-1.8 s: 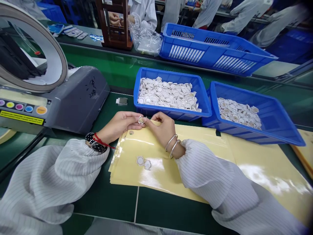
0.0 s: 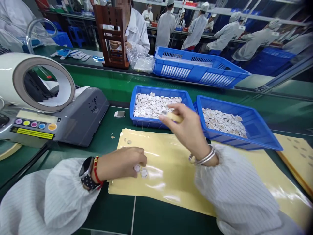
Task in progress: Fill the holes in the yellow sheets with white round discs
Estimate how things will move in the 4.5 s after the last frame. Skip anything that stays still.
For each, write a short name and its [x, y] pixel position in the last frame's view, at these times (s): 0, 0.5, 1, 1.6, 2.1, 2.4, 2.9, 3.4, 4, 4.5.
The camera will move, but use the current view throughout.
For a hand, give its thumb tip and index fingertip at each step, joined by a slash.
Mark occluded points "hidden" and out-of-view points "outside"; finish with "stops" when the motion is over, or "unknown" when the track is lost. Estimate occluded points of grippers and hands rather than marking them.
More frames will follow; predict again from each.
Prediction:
small blade tool with tan handle: [173, 117] [140, 138] [137, 140] [148, 132] [147, 133] [147, 133] [147, 133] [147, 133] [145, 133] [237, 99]
white round disc: [137, 168] [132, 132] [133, 130] [134, 130] [135, 132] [135, 132] [135, 132] [135, 132] [139, 132] [228, 92]
small round tan sticker: [129, 142] [129, 142] [129, 143] [136, 131] [135, 132] [135, 132] [135, 132] [135, 132] hidden hidden
left hand: [136, 175]/[144, 170] [136, 130]/[135, 128] [135, 129]/[133, 127] [135, 127]/[134, 126] [136, 128]/[135, 127] [135, 129]/[135, 128] [136, 129]/[135, 127] [136, 129]/[134, 127] [138, 131]/[136, 129] [147, 152]/[148, 148]
right hand: [160, 117]/[163, 110] [138, 138]/[137, 139] [128, 142]/[137, 141] [138, 129]/[145, 132] [137, 130]/[145, 133] [137, 130]/[144, 133] [137, 130]/[144, 133] [137, 131]/[144, 133] [136, 133]/[138, 134] [223, 99]/[227, 94]

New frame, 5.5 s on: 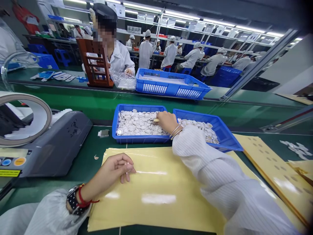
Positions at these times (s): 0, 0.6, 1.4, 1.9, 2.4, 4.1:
small blade tool with tan handle: [155, 121] [197, 112] [181, 185] [200, 165] [158, 188] [232, 186]
white round disc: [127, 165] [127, 160] [102, 151] hidden hidden hidden
glossy yellow sheet: [154, 186] [154, 186] [152, 186] [155, 185] [135, 191] [188, 189]
left hand: [135, 165]/[133, 167] [130, 162]/[133, 151] [118, 155]/[119, 151] [118, 153]/[115, 156] [126, 166]/[134, 178] [123, 163]/[123, 165]
right hand: [157, 122]/[158, 120] [189, 115]/[191, 112] [176, 176]/[169, 167] [184, 159]/[184, 154] [150, 180]/[141, 166] [207, 179]/[207, 170]

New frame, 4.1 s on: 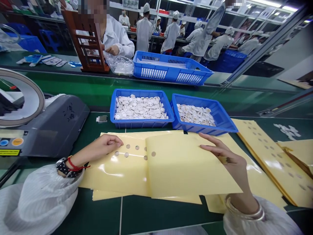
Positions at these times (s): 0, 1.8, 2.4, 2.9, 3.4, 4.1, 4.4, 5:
small blade tool with tan handle: [225, 159] hidden hidden outside [263, 157] [247, 160] [253, 157] [253, 162]
glossy yellow sheet: [183, 166] hidden outside [303, 201] [248, 191] [236, 192] [241, 194] [252, 201]
small round tan sticker: [154, 154] hidden [281, 158] [261, 144] [230, 151] [222, 153] [225, 156] [232, 161]
left hand: [122, 145]/[123, 147] [123, 142]/[121, 146] [262, 149]/[234, 129] [269, 154]/[240, 152] [230, 158]/[213, 157] [220, 156]/[206, 159] [223, 157]/[210, 160] [226, 164]/[220, 172]

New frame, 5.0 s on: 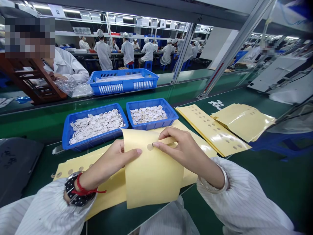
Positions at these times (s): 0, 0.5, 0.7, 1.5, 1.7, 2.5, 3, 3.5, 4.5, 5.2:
small blade tool with tan handle: [164, 142] [155, 150] [155, 152] [159, 159] [160, 162] [161, 171] [164, 169] [170, 164] [168, 112] [174, 105]
glossy yellow sheet: [153, 171] [148, 180] [143, 184] [155, 196] [156, 197] [151, 199] [156, 199] [165, 189] [155, 170] [174, 154]
blue tray partly filled with white discs: [150, 114] [150, 114] [150, 114] [150, 114] [150, 114] [150, 114] [150, 114] [150, 114] [151, 112] [154, 109]
small round tan sticker: [150, 147] [148, 148] [148, 150] [152, 158] [152, 162] [154, 171] [158, 170] [164, 165] hidden hidden
left hand: [145, 151]/[145, 159] [142, 152]/[148, 147] [141, 153]/[148, 149] [144, 162]/[151, 157] [144, 165]/[151, 159] [145, 172]/[154, 168] [150, 172]/[158, 170] [156, 170]/[164, 162] [150, 162]/[150, 150] [168, 128]/[155, 127]
right hand: [155, 143]/[160, 142] [165, 149]/[159, 150] [165, 154]/[159, 154] [168, 157]/[165, 160] [168, 160]/[165, 162] [164, 164]/[164, 164] [165, 165]/[168, 164] [170, 160]/[175, 162] [164, 107]/[169, 116] [166, 97]/[170, 105]

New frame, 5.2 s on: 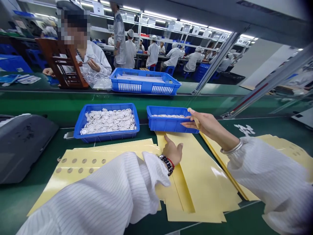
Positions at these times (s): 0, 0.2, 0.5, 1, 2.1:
small blade tool with tan handle: [196, 120] [195, 127] [192, 131] [190, 131] [131, 150]
glossy yellow sheet: [182, 175] [188, 174] [188, 175] [176, 165] [176, 165]
blue tray partly filled with white discs: [172, 120] [172, 121] [170, 123] [167, 122] [153, 121]
left hand: [181, 144]/[166, 137] [174, 154]/[168, 139] [179, 191]/[172, 171] [144, 205]/[143, 171] [107, 153]/[110, 145]
right hand: [188, 110]/[190, 119] [190, 117]/[191, 126] [188, 124]/[189, 132] [183, 129]/[183, 136] [122, 149]/[129, 158]

